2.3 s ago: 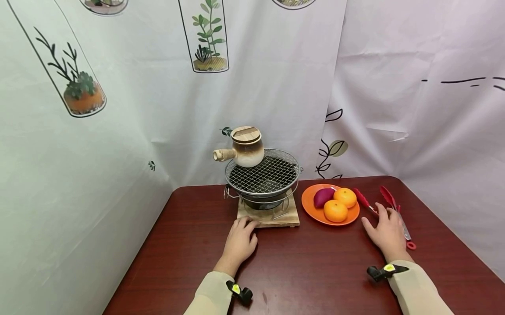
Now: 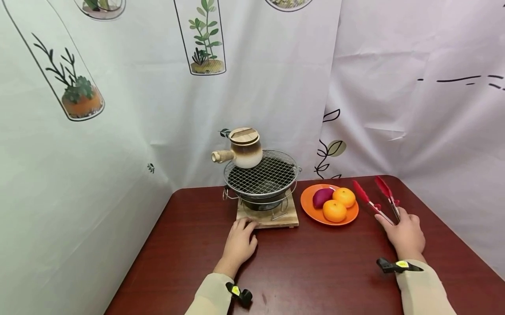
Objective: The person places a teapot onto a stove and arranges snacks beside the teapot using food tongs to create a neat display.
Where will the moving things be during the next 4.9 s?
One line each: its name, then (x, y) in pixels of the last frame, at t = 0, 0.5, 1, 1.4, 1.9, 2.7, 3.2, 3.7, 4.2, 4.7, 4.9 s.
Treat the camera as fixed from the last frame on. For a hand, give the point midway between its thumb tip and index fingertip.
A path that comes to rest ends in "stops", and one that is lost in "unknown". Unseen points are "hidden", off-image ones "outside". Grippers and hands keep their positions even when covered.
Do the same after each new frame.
red-tipped metal food tongs: (387, 210) (380, 208) (373, 208) (375, 209) (374, 211) (374, 208) (373, 207) (371, 208) (371, 203) (370, 195) (369, 192)
orange mandarin: (344, 197) (344, 197) (344, 197) (344, 197) (343, 198) (341, 195) (339, 196) (339, 195) (339, 187) (335, 178) (334, 174)
right hand: (389, 215) (383, 214) (380, 216) (381, 219) (380, 220) (377, 216) (376, 215) (376, 217) (375, 213) (373, 205) (372, 202)

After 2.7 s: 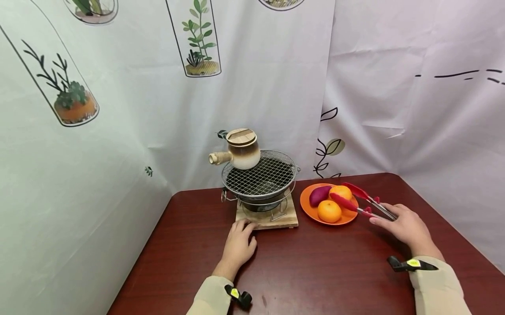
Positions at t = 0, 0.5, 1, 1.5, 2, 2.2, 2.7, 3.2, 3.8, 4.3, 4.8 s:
red-tipped metal food tongs: (373, 207) (372, 205) (371, 207) (370, 202) (368, 194) (368, 191) (367, 186) (357, 185) (332, 183) (316, 182) (301, 185)
orange mandarin: (341, 194) (338, 195) (339, 194) (338, 186) (334, 177) (332, 173) (329, 167) (318, 166) (293, 165) (279, 165) (264, 170)
right hand: (377, 214) (376, 214) (376, 216) (375, 211) (373, 203) (372, 200) (370, 196) (359, 193) (334, 191) (317, 190) (302, 192)

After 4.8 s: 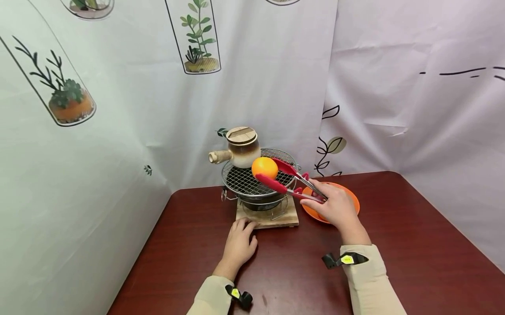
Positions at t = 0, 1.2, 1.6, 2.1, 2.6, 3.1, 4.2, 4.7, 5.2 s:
red-tipped metal food tongs: (302, 185) (297, 190) (298, 191) (314, 184) (349, 190) (364, 204) (364, 222) (362, 216) (357, 209)
orange mandarin: (264, 169) (258, 176) stops
orange mandarin: (330, 212) (330, 212) (330, 212) (330, 212) (330, 212) (330, 212) (330, 211) (326, 204) (320, 197)
right hand: (304, 191) (299, 196) (299, 197) (316, 193) (351, 197) (368, 212) (371, 231) (368, 226) (363, 219)

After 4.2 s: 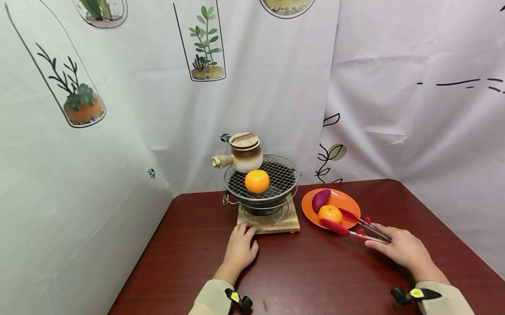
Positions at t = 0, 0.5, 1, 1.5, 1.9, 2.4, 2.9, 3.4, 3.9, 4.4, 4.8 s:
red-tipped metal food tongs: (364, 227) (362, 221) (357, 215) (355, 208) (352, 205) (345, 203) (342, 203) (340, 202) (334, 198) (327, 193) (322, 183)
orange mandarin: (331, 216) (326, 208) (320, 201) (319, 192) (315, 191) (309, 189) (316, 197) (315, 195) (310, 190) (303, 183) (298, 174)
right hand: (371, 236) (368, 231) (362, 224) (361, 217) (358, 214) (350, 211) (346, 212) (345, 211) (338, 207) (330, 201) (325, 192)

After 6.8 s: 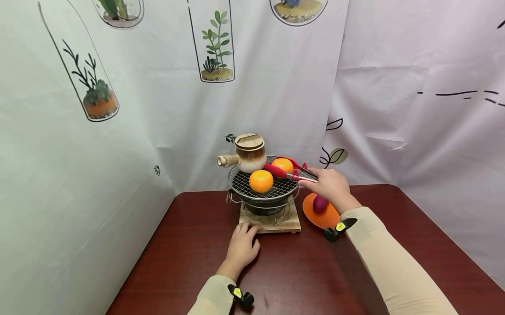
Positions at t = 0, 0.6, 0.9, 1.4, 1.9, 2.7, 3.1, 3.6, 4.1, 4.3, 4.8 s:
red-tipped metal food tongs: (301, 171) (308, 165) (322, 164) (345, 181) (348, 202) (346, 217) (346, 219) (351, 208) (351, 193) (348, 189) (338, 185)
purple sweet potato: (320, 204) (320, 204) (320, 204) (320, 204) (320, 204) (323, 204) (324, 205) (329, 193) (327, 177) (324, 172) (310, 164)
right hand: (302, 176) (308, 170) (323, 169) (347, 186) (350, 209) (347, 225) (348, 226) (352, 216) (352, 201) (349, 197) (338, 191)

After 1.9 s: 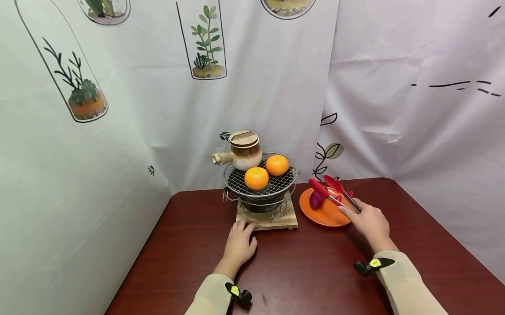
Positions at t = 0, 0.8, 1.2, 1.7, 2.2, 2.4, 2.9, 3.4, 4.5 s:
red-tipped metal food tongs: (344, 197) (342, 212) (342, 213) (348, 203) (346, 187) (343, 184) (333, 180) (315, 178) (277, 189)
purple sweet potato: (316, 200) (319, 200) (320, 200) (324, 188) (321, 172) (318, 167) (304, 160) (283, 159) (242, 177)
right hand: (346, 204) (344, 220) (344, 221) (348, 211) (348, 196) (345, 192) (333, 187) (316, 186) (279, 198)

